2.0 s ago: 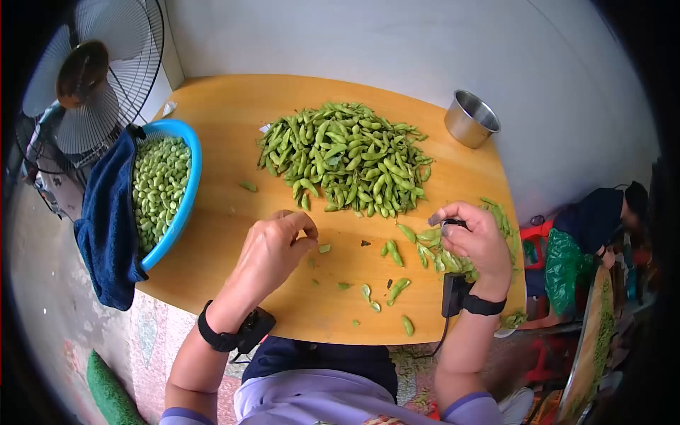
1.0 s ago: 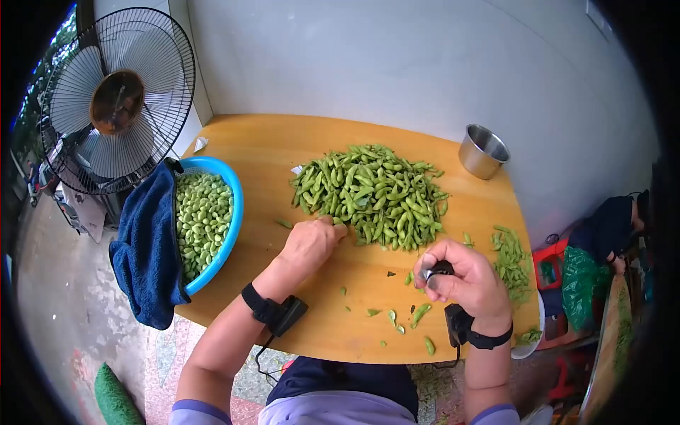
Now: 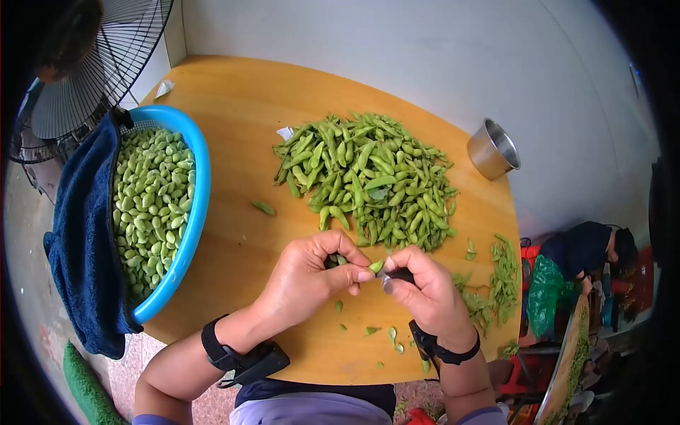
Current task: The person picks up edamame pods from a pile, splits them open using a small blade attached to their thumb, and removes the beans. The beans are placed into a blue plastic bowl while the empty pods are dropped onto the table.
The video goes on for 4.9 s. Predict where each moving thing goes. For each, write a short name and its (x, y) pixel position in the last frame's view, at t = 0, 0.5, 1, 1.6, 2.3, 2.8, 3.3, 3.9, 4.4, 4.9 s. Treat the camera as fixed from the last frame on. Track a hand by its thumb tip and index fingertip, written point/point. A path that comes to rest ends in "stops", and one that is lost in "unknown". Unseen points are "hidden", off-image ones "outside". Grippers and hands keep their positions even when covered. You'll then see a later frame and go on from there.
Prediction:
short green edamame pod: (375, 267) (377, 274) (377, 274) (387, 285) (379, 275) (386, 305) (393, 288) (366, 291) hidden hidden
long green edamame pod: (339, 216) (339, 216) (339, 216) (339, 216) (339, 216) (339, 216) (339, 216) (358, 217) (385, 259) (390, 271)
handful of shelled green beans: hidden hidden hidden hidden hidden hidden (321, 234) (335, 249) (348, 262) hidden
left hand: (364, 273)/(361, 268) (361, 279)/(360, 276) (363, 279)/(360, 278) (377, 291)/(372, 279) (370, 271)/(367, 259) (367, 299)/(377, 294) (333, 246)/(333, 229) (347, 226)/(342, 221) (379, 275)/(367, 270) (379, 282)/(376, 272)
right hand: (389, 285)/(388, 269) (390, 289)/(387, 274) (391, 288)/(391, 275) (402, 291)/(399, 284) (399, 292)/(395, 273) (395, 301)/(389, 291) (416, 303)/(403, 288) (413, 291)/(401, 274) (404, 286)/(398, 271) (400, 289)/(397, 281)

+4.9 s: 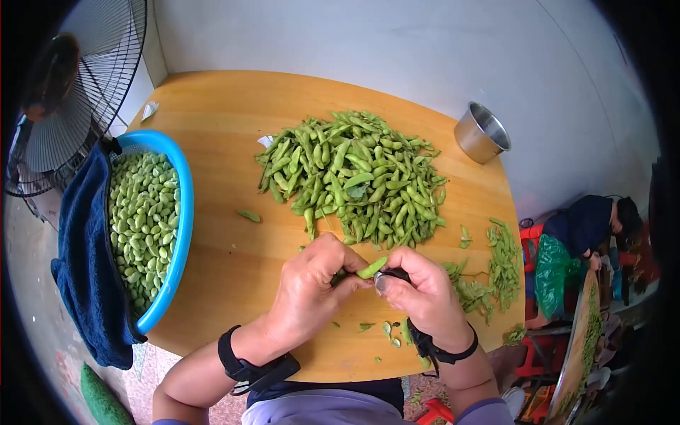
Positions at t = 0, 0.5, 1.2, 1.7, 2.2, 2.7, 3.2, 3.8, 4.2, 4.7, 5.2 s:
long green edamame pod: (372, 268) (372, 271) (374, 276) (379, 286) (374, 273) (376, 279) (372, 264) (371, 261) (385, 271) (365, 285) (365, 285)
green edamame pod: hidden hidden hidden hidden hidden hidden hidden hidden hidden (343, 239) (360, 251)
handful of shelled green beans: hidden hidden hidden (339, 278) hidden hidden hidden hidden hidden hidden (328, 253)
left hand: (360, 279)/(354, 270) (356, 283)/(348, 270) (367, 288)/(353, 279) (371, 297)/(362, 285) (370, 285)/(362, 273) (368, 281)/(369, 282) (361, 259)/(358, 266) (363, 267)/(365, 263) (314, 227)/(312, 233) (341, 248)/(336, 237) (361, 267)/(353, 251)
right hand: (381, 285)/(378, 277) (378, 287)/(381, 279) (383, 284)/(384, 286) (387, 295)/(388, 292) (386, 281)/(394, 282) (388, 288)/(392, 286) (380, 275)/(380, 270) (382, 278)/(381, 268) (398, 278)/(394, 267) (398, 262)/(394, 254) (390, 267)/(386, 257)

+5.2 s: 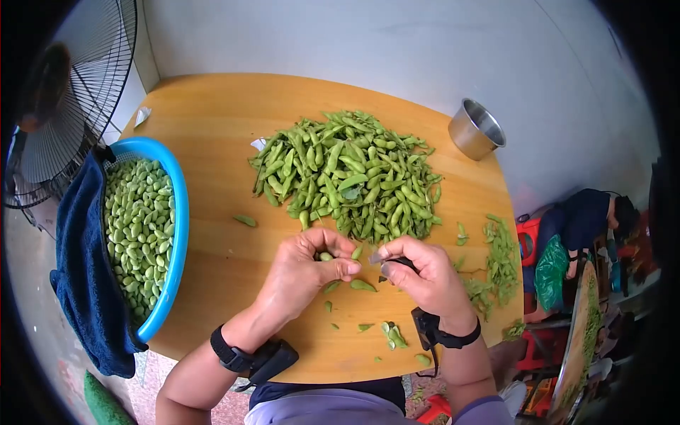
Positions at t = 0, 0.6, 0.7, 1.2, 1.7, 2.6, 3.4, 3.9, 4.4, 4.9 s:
green edamame pod: (356, 253) (365, 265) (364, 265) (368, 266) (368, 266) (380, 290) (368, 292) (383, 303) (374, 294) (355, 285)
handful of shelled green beans: (324, 256) hidden hidden hidden (329, 265) (351, 310) (331, 302) hidden hidden hidden
left hand: (358, 269)/(349, 254) (352, 273)/(349, 267) (352, 272)/(349, 266) (347, 274)/(349, 267) (358, 275)/(356, 266) (368, 273)/(369, 305) (356, 272)/(357, 287) (366, 301)/(372, 296) (295, 213)/(293, 219) (306, 218)/(309, 214)
right hand: (387, 268)/(382, 259) (377, 276)/(376, 265) (376, 277)/(375, 266) (376, 279)/(379, 267) (378, 275)/(377, 266) (391, 292)/(396, 285) (383, 297)/(382, 287) (393, 301)/(382, 298) (386, 297)/(373, 282) (382, 294)/(375, 280)

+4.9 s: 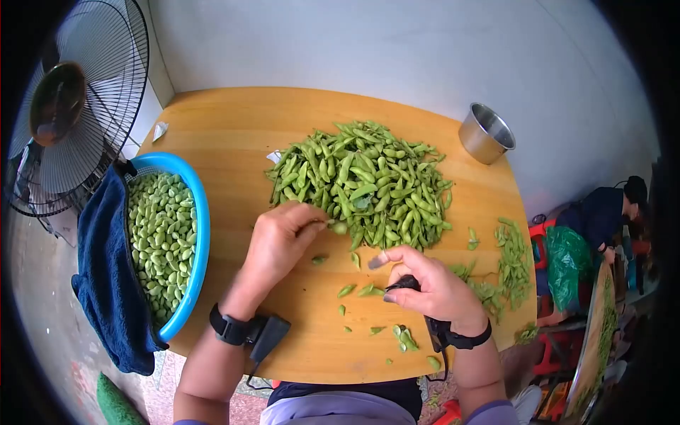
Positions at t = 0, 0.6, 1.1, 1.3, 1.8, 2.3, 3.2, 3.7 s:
plump green edamame pod: (337, 226) (351, 270) (365, 279) (366, 279) (369, 284) (379, 284) (374, 277) (378, 289)
left hand: (319, 227)/(322, 223) (361, 276)/(363, 264) (370, 296)/(350, 279) (364, 297)/(353, 281) (354, 292)/(351, 285) (369, 293)/(363, 283) (362, 274)/(365, 276) (366, 286)/(368, 284)
right hand: (390, 297)/(385, 284) (394, 277)/(387, 252) (381, 293)/(378, 279) (381, 295)/(379, 283) (378, 294)/(379, 284) (388, 293)/(391, 286) (407, 283)/(405, 274) (393, 299)/(395, 283)

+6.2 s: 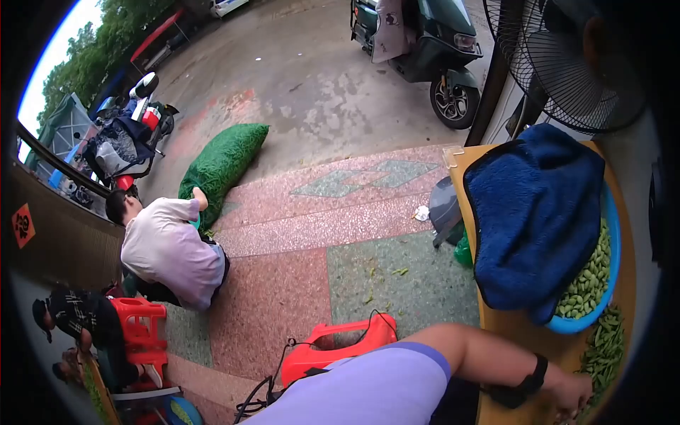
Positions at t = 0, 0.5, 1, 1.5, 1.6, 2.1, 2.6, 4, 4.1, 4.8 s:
small edamame pod piece: hidden hidden hidden hidden hidden hidden (584, 403) outside stops
handful of shelled green beans: hidden hidden hidden hidden hidden hidden (576, 401) hidden hidden (572, 417)
left hand: (571, 422)/(576, 420) (568, 415)/(571, 408) (570, 414)/(573, 413) (563, 412)/(564, 406) (574, 395)/(576, 388) (585, 314)/(595, 305) (590, 395)/(586, 401) (573, 423)/outside (574, 420)/(573, 423) outside/(574, 424)

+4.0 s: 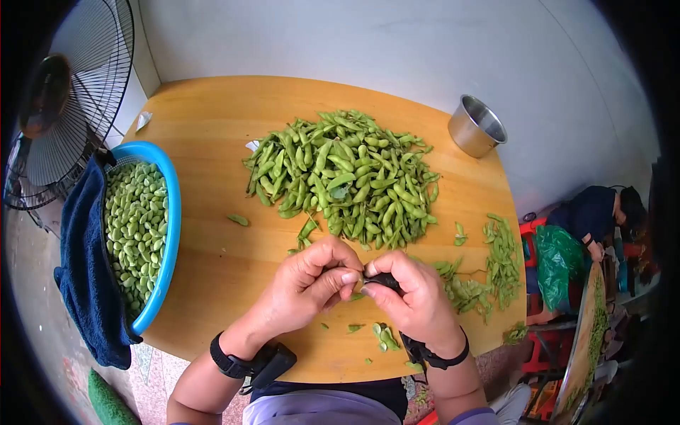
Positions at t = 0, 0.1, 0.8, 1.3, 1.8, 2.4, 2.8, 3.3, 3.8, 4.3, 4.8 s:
small edamame pod piece: (359, 278) (354, 283) (368, 267) (364, 270) hidden hidden hidden hidden hidden hidden hidden
small green edamame pod: (238, 220) (238, 220) (238, 220) (238, 220) (238, 220) (238, 220) (238, 220) (238, 220) (244, 220) (373, 253) (372, 259)
left hand: (353, 273)/(357, 276) (349, 270)/(353, 273) (368, 281)/(365, 265) (360, 275)/(362, 270) (343, 265)/(353, 262) (233, 224)/(239, 217) (118, 178)/(115, 186) (174, 213)/(186, 195) (238, 220)/(238, 216) (371, 261)/(369, 260) (368, 262)/(367, 260)
right hand: (369, 290)/(376, 272) (365, 294)/(372, 275) (383, 279)/(387, 268) (379, 281)/(382, 268) (379, 281)/(383, 254) (410, 269)/(403, 249) (404, 270)/(397, 252) (398, 273)/(398, 261) (378, 285)/(380, 270) (393, 270)/(394, 254) (386, 274)/(388, 255)

